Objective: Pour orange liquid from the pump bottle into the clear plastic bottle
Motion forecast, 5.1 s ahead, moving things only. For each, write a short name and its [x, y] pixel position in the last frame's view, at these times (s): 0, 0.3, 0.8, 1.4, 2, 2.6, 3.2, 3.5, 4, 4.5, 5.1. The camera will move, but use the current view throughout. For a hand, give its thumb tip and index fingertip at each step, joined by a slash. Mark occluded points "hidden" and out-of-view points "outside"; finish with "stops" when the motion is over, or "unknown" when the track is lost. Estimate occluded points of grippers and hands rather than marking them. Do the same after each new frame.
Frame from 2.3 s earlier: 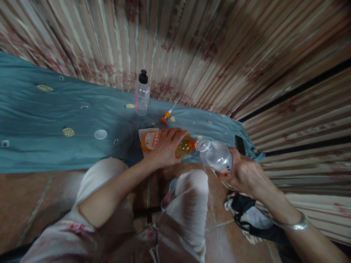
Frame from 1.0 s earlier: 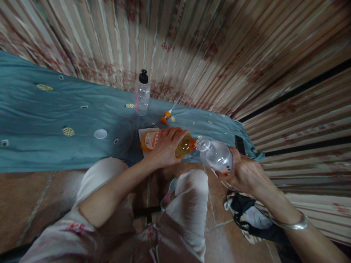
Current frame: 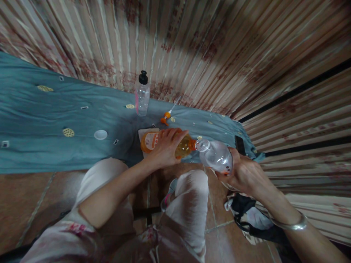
large clear plastic bottle with orange label: [222, 161] [222, 162] [221, 162] [221, 162] [221, 162] [221, 161] [222, 161] [221, 161] [221, 161] [215, 159] [192, 167]
left hand: [179, 156]/[188, 133] [179, 156]/[188, 133] [179, 156]/[188, 133] [179, 155]/[188, 132] [178, 156]/[188, 132] [179, 156]/[187, 132] [178, 157]/[188, 132] [178, 157]/[188, 132] [179, 156]/[188, 132] [178, 154]/[185, 129] [172, 150]/[177, 124]
right hand: [220, 169]/[225, 153] [220, 168]/[224, 153] [221, 168]/[224, 152] [219, 169]/[224, 151] [217, 168]/[224, 151] [221, 167]/[225, 150] [219, 168]/[224, 151] [220, 168]/[224, 151] [219, 168]/[223, 150] [210, 167]/[218, 149] [188, 168]/[198, 155]

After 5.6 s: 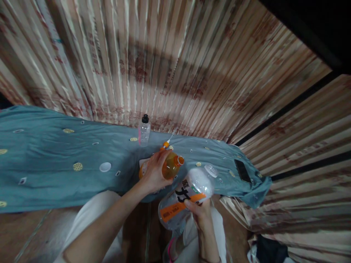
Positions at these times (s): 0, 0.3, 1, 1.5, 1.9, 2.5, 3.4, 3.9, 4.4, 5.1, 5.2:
orange pump bottle: [160, 167] [159, 167] [160, 167] [159, 166] [160, 167] [163, 168] [162, 169] [164, 171] stops
large clear plastic bottle with orange label: [184, 199] [187, 193] [206, 182] [208, 179] [209, 178] [214, 180] [215, 183] [218, 186] [221, 191] stops
left hand: [170, 175]/[172, 150] [169, 176]/[171, 150] [171, 175]/[171, 150] [170, 175]/[171, 150] [171, 177]/[173, 151] [173, 178]/[175, 153] [175, 180]/[177, 155] [176, 182]/[180, 158] [178, 184]/[183, 160] stops
right hand: [185, 202]/[186, 186] [185, 193]/[187, 182] [200, 188]/[201, 166] [204, 186]/[203, 165] [203, 185]/[203, 163] [208, 187]/[208, 164] [213, 188]/[211, 168] [215, 192]/[213, 172] [219, 197]/[216, 176] stops

